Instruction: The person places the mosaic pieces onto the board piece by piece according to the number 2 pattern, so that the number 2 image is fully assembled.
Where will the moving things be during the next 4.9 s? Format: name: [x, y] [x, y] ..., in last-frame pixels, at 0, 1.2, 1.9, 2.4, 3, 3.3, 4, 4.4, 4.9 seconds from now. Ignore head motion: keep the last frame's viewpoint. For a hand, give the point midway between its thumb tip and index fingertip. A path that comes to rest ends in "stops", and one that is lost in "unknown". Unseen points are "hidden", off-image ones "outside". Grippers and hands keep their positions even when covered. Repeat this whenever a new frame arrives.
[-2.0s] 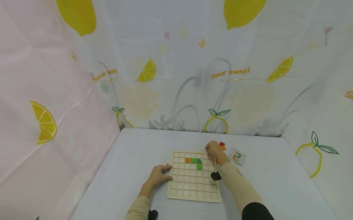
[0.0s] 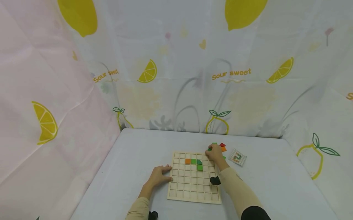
dark green quarter-circle tile: [210, 149] [198, 176] [198, 175] [197, 174] [197, 173] [196, 173] [196, 173] hidden hidden
right hand: [205, 150] [193, 175] stops

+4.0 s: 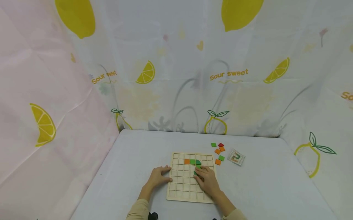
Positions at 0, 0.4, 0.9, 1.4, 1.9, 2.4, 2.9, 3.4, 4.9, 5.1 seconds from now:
right hand: [192, 174] [192, 175] [193, 175] [193, 175] [194, 174] [195, 174] [195, 174] [199, 170] [212, 150] [209, 148]

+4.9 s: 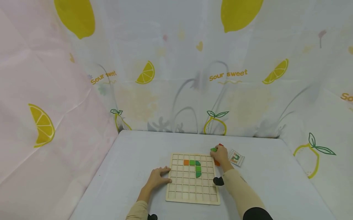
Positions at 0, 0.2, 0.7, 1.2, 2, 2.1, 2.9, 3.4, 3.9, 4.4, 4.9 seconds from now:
green square tile: [213, 150] [212, 148] [201, 158] [193, 173] stops
right hand: [211, 150] [208, 149] [198, 159] [190, 174] [188, 177] [188, 177] [186, 176] [189, 175] [190, 175] [189, 175] [205, 169]

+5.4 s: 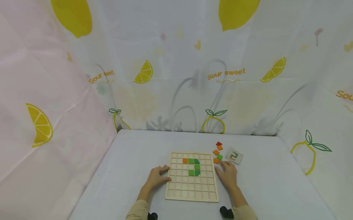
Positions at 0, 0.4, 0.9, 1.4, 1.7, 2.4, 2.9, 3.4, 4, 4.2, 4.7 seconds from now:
orange square tile: [216, 161] [216, 161] [217, 159] [220, 158] [223, 156] [228, 156] stops
right hand: [215, 165] [215, 162] [214, 159] [220, 159] [222, 158] [226, 158] [216, 163] [213, 161] [211, 155] [212, 155] [216, 148]

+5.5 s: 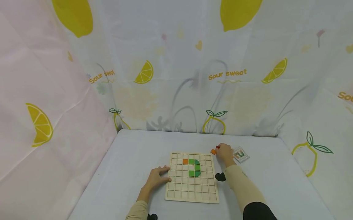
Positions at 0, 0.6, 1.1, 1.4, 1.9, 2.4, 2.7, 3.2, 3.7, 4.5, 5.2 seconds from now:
red quarter-circle tile: [218, 147] [216, 149] [215, 149] [216, 150] [218, 151] [208, 150] [196, 157] [187, 167] [184, 172] stops
right hand: [215, 149] [214, 149] [212, 150] [212, 151] [215, 152] [205, 152] [193, 158] [184, 168] [180, 174] stops

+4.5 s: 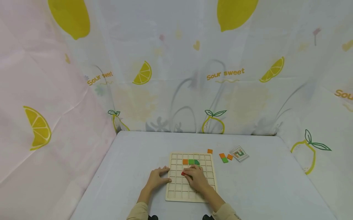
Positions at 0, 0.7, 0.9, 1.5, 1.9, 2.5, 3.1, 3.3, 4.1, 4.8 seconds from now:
green square tile: [225, 160] [225, 160] [225, 160] [225, 160] [225, 160] [225, 160] [225, 160] [224, 159] [224, 158] [192, 172]
right hand: [181, 174] [179, 174] [179, 174] [183, 175] [184, 174] [198, 170] [223, 159] [222, 159] [222, 159] [190, 173]

